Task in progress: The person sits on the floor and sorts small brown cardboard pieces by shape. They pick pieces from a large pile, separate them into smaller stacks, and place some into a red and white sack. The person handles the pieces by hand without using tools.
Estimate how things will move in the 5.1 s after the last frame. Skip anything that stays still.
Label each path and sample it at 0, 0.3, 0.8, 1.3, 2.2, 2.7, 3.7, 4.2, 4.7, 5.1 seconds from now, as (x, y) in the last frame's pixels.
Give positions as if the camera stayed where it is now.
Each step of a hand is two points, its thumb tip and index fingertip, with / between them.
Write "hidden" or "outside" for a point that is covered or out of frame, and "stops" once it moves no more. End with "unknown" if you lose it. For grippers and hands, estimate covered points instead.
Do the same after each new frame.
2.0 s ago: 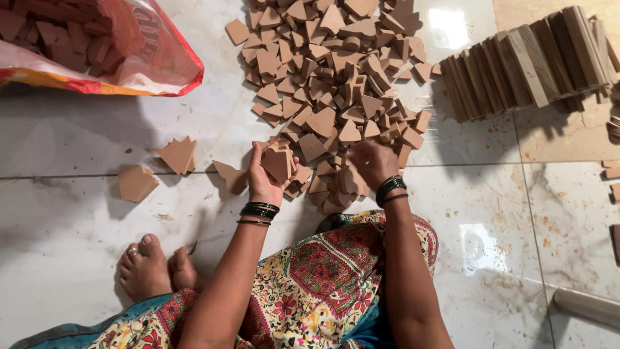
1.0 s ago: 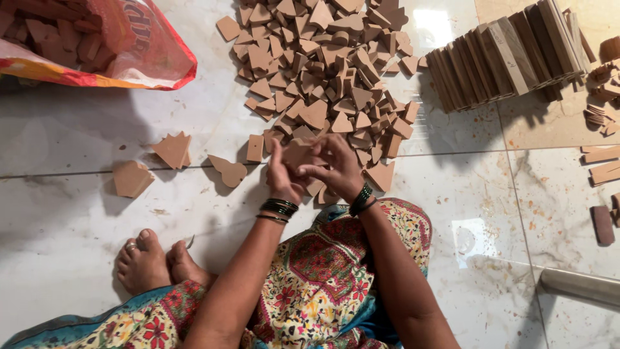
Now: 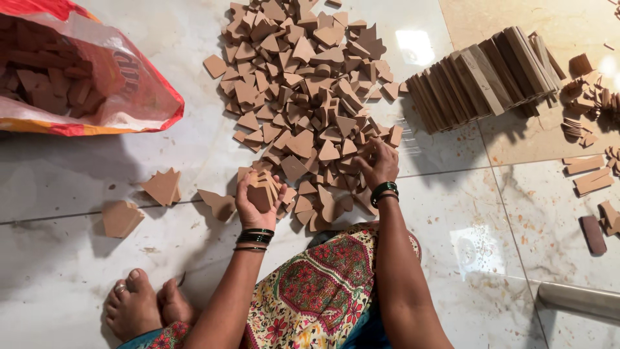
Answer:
stack of shield-shaped cardboard pieces: (262, 192) (263, 190) (283, 190) (277, 186) (255, 186) (236, 174) (225, 175) (253, 185) (247, 185) (271, 182)
shield-shaped cardboard piece: hidden hidden (362, 155) (319, 169) hidden hidden hidden hidden hidden hidden
shield-shaped cardboard piece: hidden hidden hidden hidden hidden hidden hidden (288, 188) (288, 173) (294, 176)
left hand: (245, 176)/(255, 172) (242, 179)/(257, 170) (265, 177)/(274, 167) (258, 179)/(269, 166) (230, 169)/(246, 166) (209, 160)/(226, 159) (186, 162)/(220, 156) (215, 167)/(249, 161) (207, 172)/(237, 167) (241, 171)/(266, 166)
right hand: (358, 160)/(372, 140) (377, 160)/(378, 148) (363, 163)/(358, 152) (330, 171)/(327, 156) (314, 183)/(313, 154) (317, 177)/(316, 159) (343, 161)/(341, 155) (294, 201)/(302, 181) (295, 179)/(297, 168) (309, 168)/(304, 156)

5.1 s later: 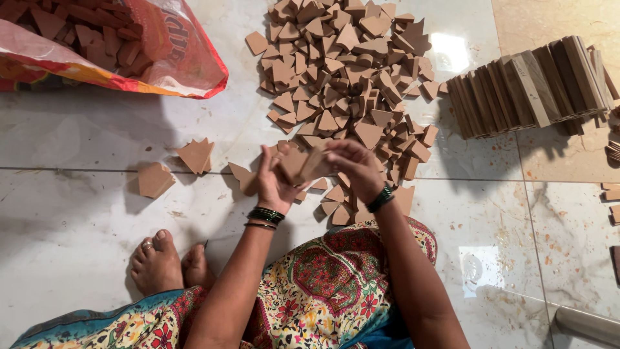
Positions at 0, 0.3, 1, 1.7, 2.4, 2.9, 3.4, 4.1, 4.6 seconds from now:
stack of shield-shaped cardboard pieces: (293, 165) (298, 171) (267, 159) (99, 162) (83, 188) (79, 197) stops
left hand: (264, 149)/(288, 148) (287, 157)/(297, 148) (234, 152)/(263, 129) (117, 148)/(82, 149) (137, 154)/(58, 162) (295, 165)/(279, 143) (317, 157)/(307, 130) (315, 181)/(308, 148) (318, 172)/(304, 136)
right hand: (331, 156)/(328, 144) (328, 153)/(329, 138) (339, 136)/(335, 133) (316, 142)/(311, 139) (351, 118)/(345, 116) (419, 117)/(418, 110) (375, 128)/(379, 117) (351, 132)/(358, 121) (356, 130)/(361, 119)

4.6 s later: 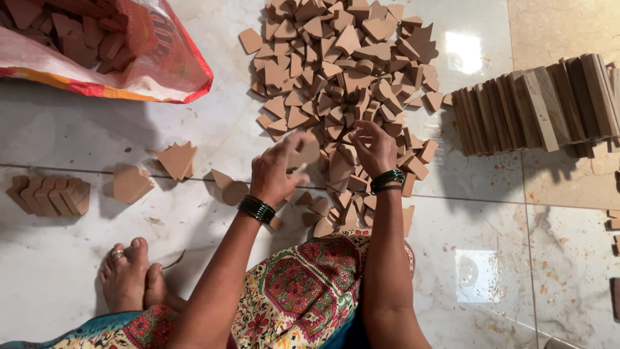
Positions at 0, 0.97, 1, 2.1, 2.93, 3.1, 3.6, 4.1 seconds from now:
small stack of bird-shaped cardboard pieces: hidden hidden hidden (267, 170) (279, 146) (282, 142) (262, 146) (185, 113)
left hand: (309, 178)/(296, 140) (268, 143)/(261, 128) (268, 143)/(262, 128) (263, 175)/(267, 156) (264, 150)/(270, 138) (282, 155)/(281, 139) (268, 149)/(265, 142) (188, 98)/(180, 97)
right hand: (351, 136)/(357, 124) (306, 171)/(304, 161) (305, 172)/(302, 162) (308, 169)/(310, 152) (308, 149)/(302, 134) (307, 150)/(303, 134) (304, 156)/(298, 144) (325, 146)/(322, 135)

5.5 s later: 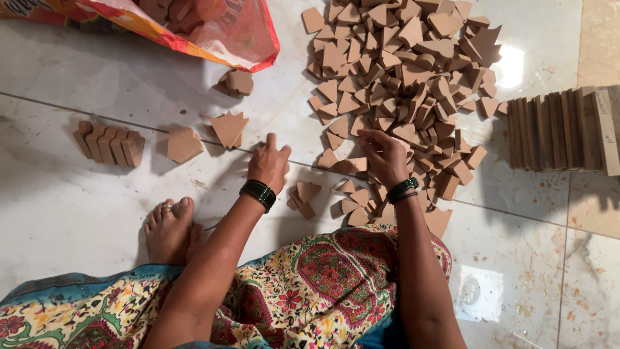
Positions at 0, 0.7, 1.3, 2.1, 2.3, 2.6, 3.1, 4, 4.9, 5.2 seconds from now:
bird-shaped cardboard piece: (263, 155) (238, 79) stops
bunch of triangular cardboard pieces: hidden hidden (335, 148) (314, 138) (300, 142) (293, 142) (297, 155) (300, 164) (299, 159) (298, 159)
left hand: (281, 175)/(284, 154) (248, 92)/(252, 86) (323, 177)/(332, 156) (306, 146)/(314, 131) (303, 136)/(305, 136) (299, 139)/(294, 137) (272, 132)/(300, 140) (270, 140)/(298, 136) (256, 139)/(294, 133) (254, 139)/(293, 132)
right hand: (362, 142)/(360, 132) (375, 136)/(374, 126) (370, 149)/(368, 135) (360, 149)/(368, 127) (357, 160)/(358, 141) (350, 170)/(346, 153) (324, 172)/(314, 155) (333, 142)/(336, 135) (318, 187)/(321, 167) (311, 177)/(321, 152)

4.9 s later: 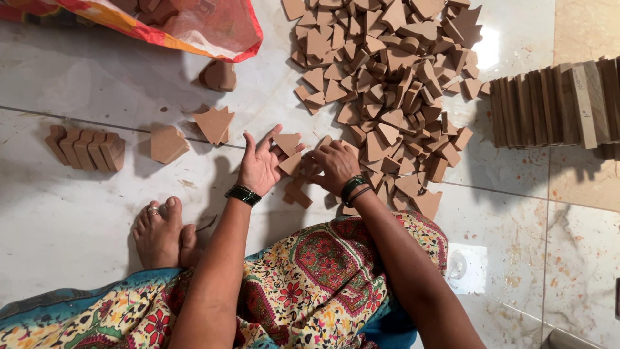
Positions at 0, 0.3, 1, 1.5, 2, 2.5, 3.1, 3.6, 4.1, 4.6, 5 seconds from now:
bunch of triangular cardboard pieces: (288, 151) (287, 151) (281, 150) (280, 148) (280, 151) (308, 154) (312, 155) (306, 158) (314, 161) (313, 159) (311, 154)
left hand: (242, 133)/(281, 124) (240, 133)/(280, 123) (239, 135)/(273, 121) (234, 135)/(272, 121) (254, 133)/(274, 121) (275, 135)/(307, 128) (272, 136)/(310, 128) (277, 137)/(306, 129) (286, 140)/(317, 134) (281, 138)/(313, 130) (282, 137)/(306, 124)
right hand: (309, 177)/(310, 157) (301, 169)/(310, 143) (334, 132)/(335, 125) (320, 130)/(334, 102) (387, 109)/(390, 95) (372, 139)/(397, 121) (379, 115)/(367, 123) (412, 112)/(413, 106) (387, 119)/(393, 114) (385, 124)/(388, 130) (383, 115)/(373, 124)

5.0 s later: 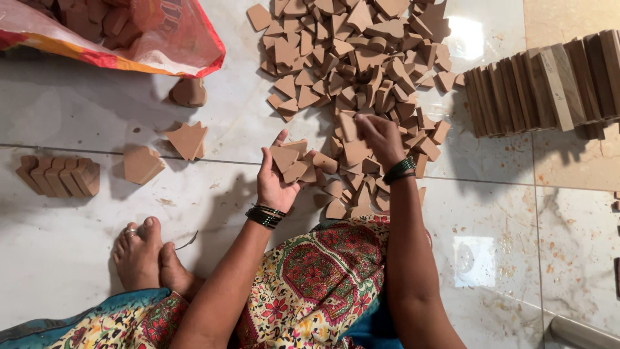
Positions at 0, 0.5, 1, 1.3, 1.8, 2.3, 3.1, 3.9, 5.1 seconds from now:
angular cardboard piece: hidden hidden hidden (354, 148) (381, 126) (314, 85) stops
left hand: (260, 146)/(284, 131) (253, 145)/(274, 127) (260, 146)/(295, 137) (271, 145)/(287, 137) (260, 143)/(279, 136) (268, 145)/(280, 136) (255, 146)/(277, 135) (249, 147)/(279, 132) (264, 145)/(271, 129)
right hand: (360, 116)/(353, 125) (385, 117)/(383, 110) (386, 156)/(389, 150) (342, 168)/(366, 134) (394, 123)/(379, 127) (361, 144)/(365, 126) (334, 151)/(341, 137) (330, 149)/(323, 141) (374, 132)/(378, 126)

